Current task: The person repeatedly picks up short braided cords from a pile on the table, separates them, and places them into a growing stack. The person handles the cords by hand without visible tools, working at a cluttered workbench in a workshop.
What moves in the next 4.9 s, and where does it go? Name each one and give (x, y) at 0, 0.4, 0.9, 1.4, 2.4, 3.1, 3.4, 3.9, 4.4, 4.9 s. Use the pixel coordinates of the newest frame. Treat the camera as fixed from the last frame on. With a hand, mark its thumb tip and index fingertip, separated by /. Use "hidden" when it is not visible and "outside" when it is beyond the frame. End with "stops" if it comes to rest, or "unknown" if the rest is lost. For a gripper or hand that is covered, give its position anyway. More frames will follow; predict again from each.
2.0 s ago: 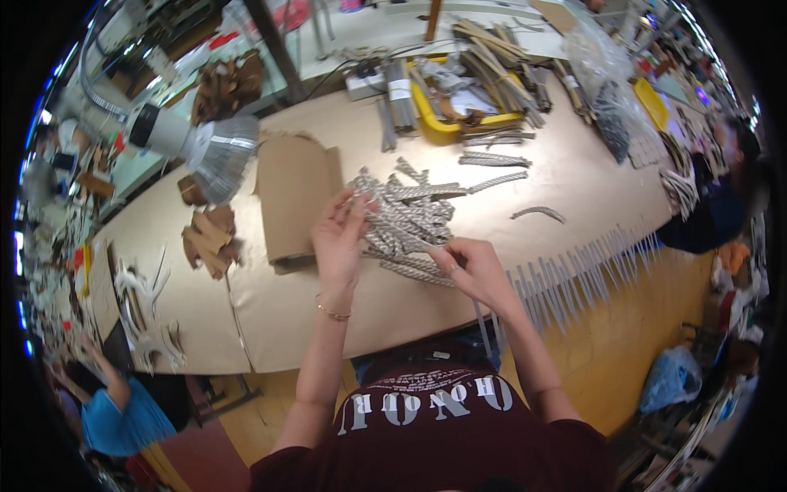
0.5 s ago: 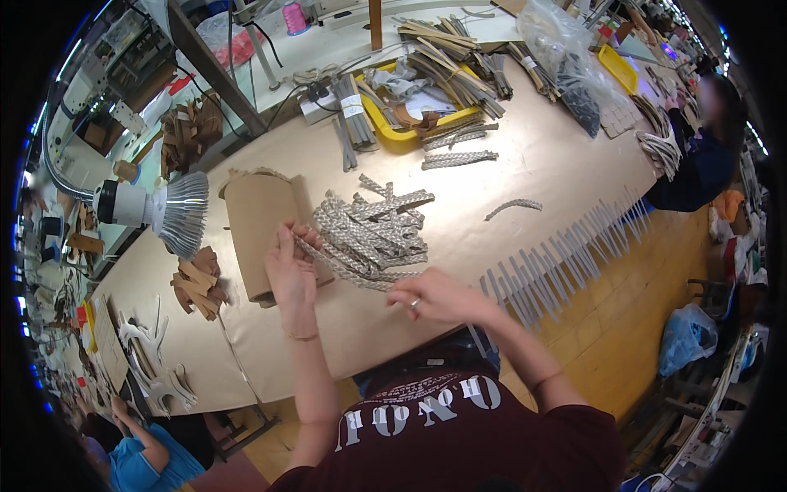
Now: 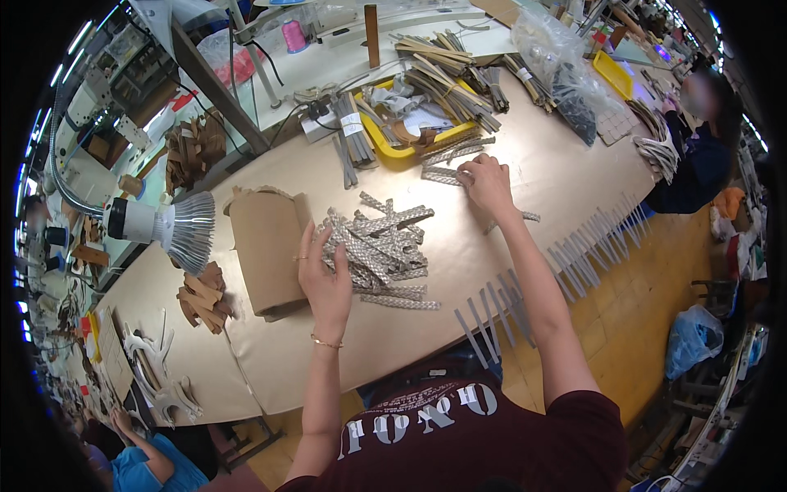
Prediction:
silver braided cord: (450, 173) (455, 194) (387, 267) (377, 273) (331, 263) hidden hidden hidden hidden hidden
silver braided cord: hidden hidden hidden hidden (440, 152) (482, 177) (492, 171) (381, 272) (366, 293) (368, 309)
left hand: (340, 247)/(329, 231) (395, 257)/(394, 238) (358, 242)/(377, 232) (355, 243)/(370, 236) (332, 257)/(290, 239) (370, 293)/(350, 265) (384, 301)/(375, 277) (350, 252)/(362, 233) (328, 262)/(355, 263) (329, 264)/(350, 279)
right hand: (461, 176)/(462, 173) (458, 205)/(456, 209) (403, 274)/(395, 279) (388, 295)/(387, 310) (454, 159)/(454, 141) (507, 183)/(511, 174) (496, 181)/(498, 186) (415, 284)/(411, 291) (396, 318)/(402, 333) (394, 324)/(408, 339)

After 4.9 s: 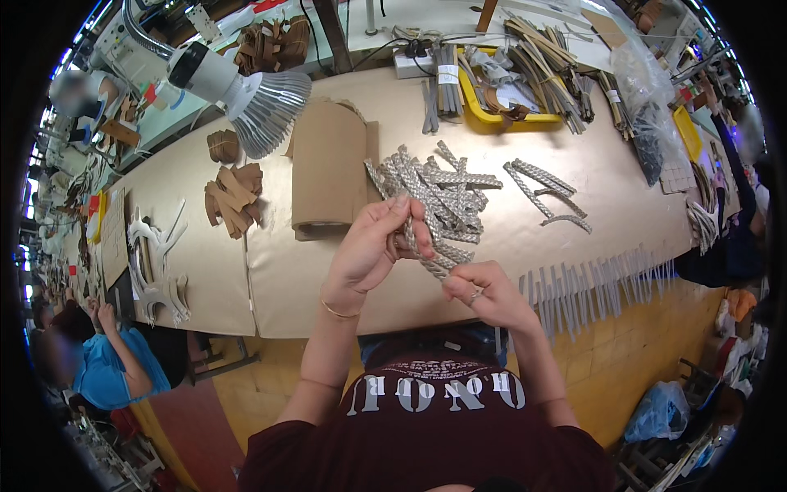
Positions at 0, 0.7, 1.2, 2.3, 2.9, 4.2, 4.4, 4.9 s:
silver braided cord: (423, 255) (395, 268) (403, 206) hidden hidden hidden hidden hidden
silver braided cord: (546, 176) (546, 176) (546, 176) (442, 234) (371, 266) hidden hidden hidden
silver braided cord: hidden hidden hidden (546, 172) (546, 172) (481, 211) (438, 227) (407, 227)
left hand: (399, 195)/(416, 218) (354, 197)/(373, 214) (378, 189)/(373, 170) (417, 222)/(427, 207) (326, 211)/(348, 208) (426, 209)/(435, 195) (412, 193)/(425, 184) (381, 188)/(388, 180)
right hand: (444, 278)/(450, 298) (413, 306)/(416, 323) (473, 212)/(484, 207) (460, 247)/(458, 248) (387, 316)/(405, 316) (503, 223)/(495, 233) (463, 243)/(456, 255) (425, 260)/(432, 272)

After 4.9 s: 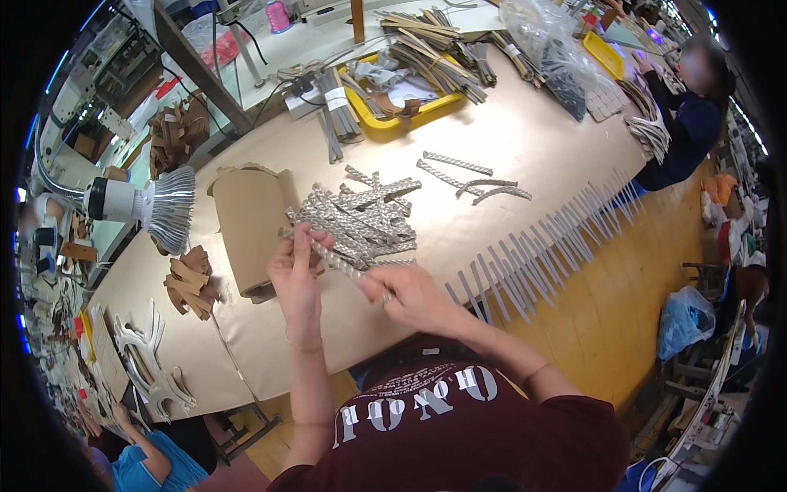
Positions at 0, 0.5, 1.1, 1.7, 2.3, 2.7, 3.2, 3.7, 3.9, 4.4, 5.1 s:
silver braided cord: (338, 261) (323, 241) hidden hidden hidden hidden hidden hidden hidden hidden hidden
silver braided cord: (457, 162) (457, 162) (393, 232) (337, 292) (369, 189) hidden hidden hidden hidden hidden hidden
silver braided cord: (448, 178) (448, 178) (448, 178) (448, 178) (448, 178) (443, 183) (344, 270) (306, 305) (310, 285) hidden hidden
silver braided cord: (487, 182) (487, 182) (487, 182) (487, 182) (487, 182) (487, 182) (487, 182) (487, 182) (487, 182) (487, 182) (371, 241)
left hand: (301, 234)/(307, 223) (332, 268)/(326, 253) (347, 243)/(337, 220) (267, 250)/(295, 246) (274, 276)/(312, 275) (317, 280)/(347, 283) (314, 238)/(332, 218) (241, 278)/(274, 267) (234, 254)/(258, 251) (319, 205)/(320, 192) (339, 224)/(356, 216)
right hand: (364, 285)/(377, 293) (470, 167)/(484, 156) (415, 236)/(416, 232) (373, 329)/(381, 330) (398, 207)/(412, 198) (456, 192)/(464, 187) (368, 282)/(374, 279) (341, 338)/(359, 345) (329, 314)/(347, 324) (447, 204)/(456, 185) (391, 260)/(385, 269)

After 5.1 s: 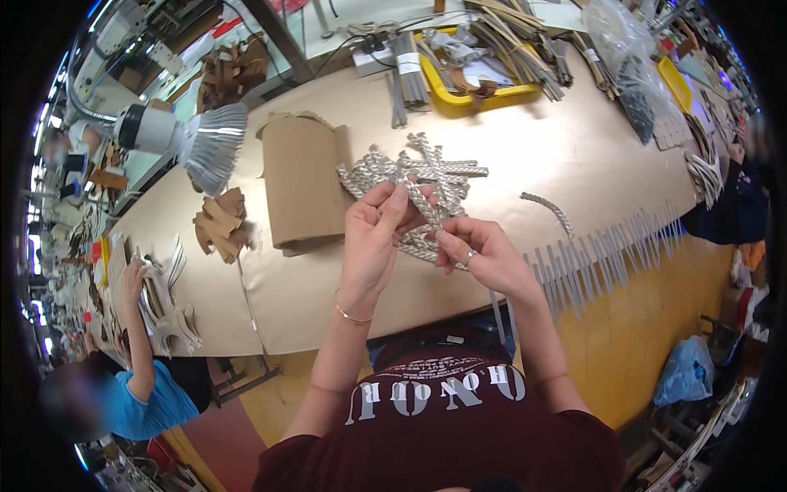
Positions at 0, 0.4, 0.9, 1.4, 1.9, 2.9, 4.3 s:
silver braided cord: (425, 212) (410, 225) (411, 213) (397, 199) hidden hidden hidden
curved silver braided cord: (552, 207) (552, 207) (552, 207) (552, 207) (564, 184) (388, 221) (381, 181)
left hand: (397, 188)/(415, 183) (391, 183)/(398, 181) (385, 180)/(390, 184) (362, 160)/(365, 157) (383, 185)/(366, 163) (373, 184)/(384, 177) (350, 151)/(365, 142)
right hand: (441, 236)/(432, 244) (413, 267)/(430, 274) (426, 242)/(429, 247) (470, 224)/(471, 223) (570, 210)/(575, 211) (407, 257)/(424, 267) (418, 205)/(418, 204)

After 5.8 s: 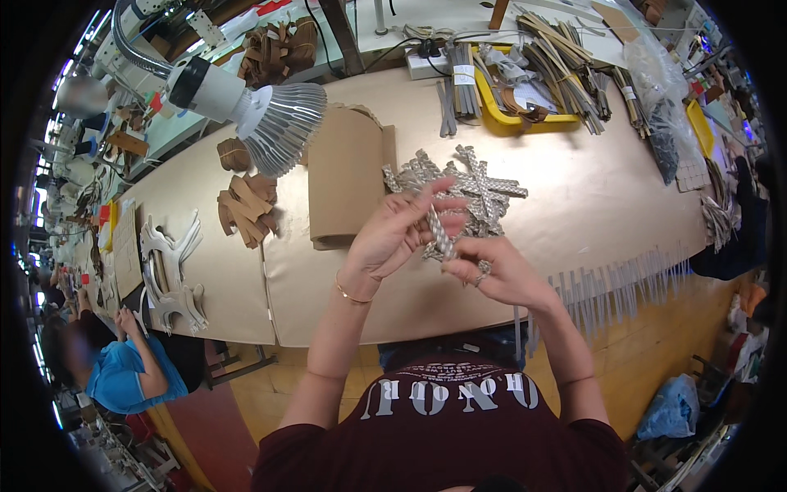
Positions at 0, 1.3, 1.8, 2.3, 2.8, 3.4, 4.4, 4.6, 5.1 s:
left hand: (426, 186)/(449, 182) (412, 255)/(396, 224) (447, 290)/(429, 257) (455, 290)/(448, 256) (448, 318)/(454, 300) (358, 350)/(359, 353) (358, 326)/(356, 329) (359, 324)/(357, 327) (365, 320)/(363, 322)
right hand: (450, 269)/(455, 272) (522, 225)/(538, 208) (568, 244)/(569, 248) (647, 348)/(647, 345) (602, 283)/(603, 283) (525, 333)/(523, 334) (494, 332)/(491, 334) (500, 321)/(497, 323) (558, 355)/(551, 357)

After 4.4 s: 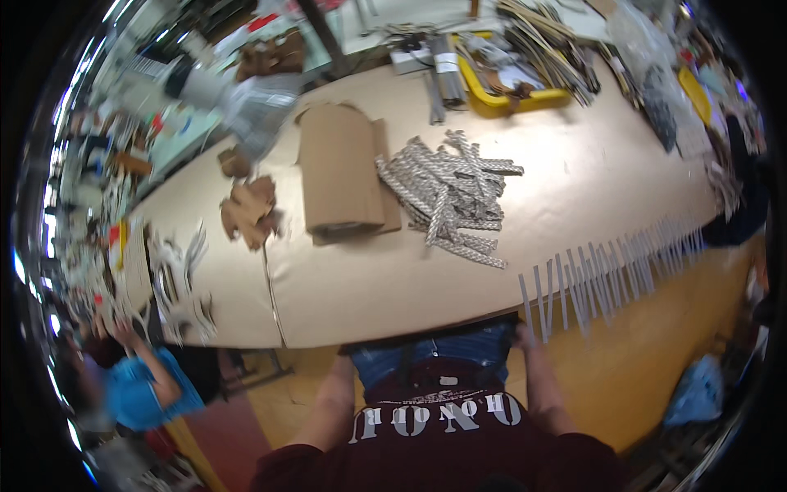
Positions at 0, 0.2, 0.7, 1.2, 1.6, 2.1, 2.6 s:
rolled brown cardboard sheets: (341, 171) (341, 171) (341, 171) (341, 171) (355, 164) (359, 221) (352, 213)
left hand: (370, 330)/(369, 332) (371, 328)/(369, 331) (378, 323)/(375, 326) (388, 315)/(386, 317) (384, 329)/(383, 328) (347, 361)/(352, 356) (372, 257)/(336, 195)
right hand: (511, 327)/(508, 330) (516, 315)/(513, 318) (577, 346)/(570, 349) (616, 182)/(616, 162) (315, 107)/(335, 90) (314, 148)/(339, 147) (437, 247)/(437, 194)

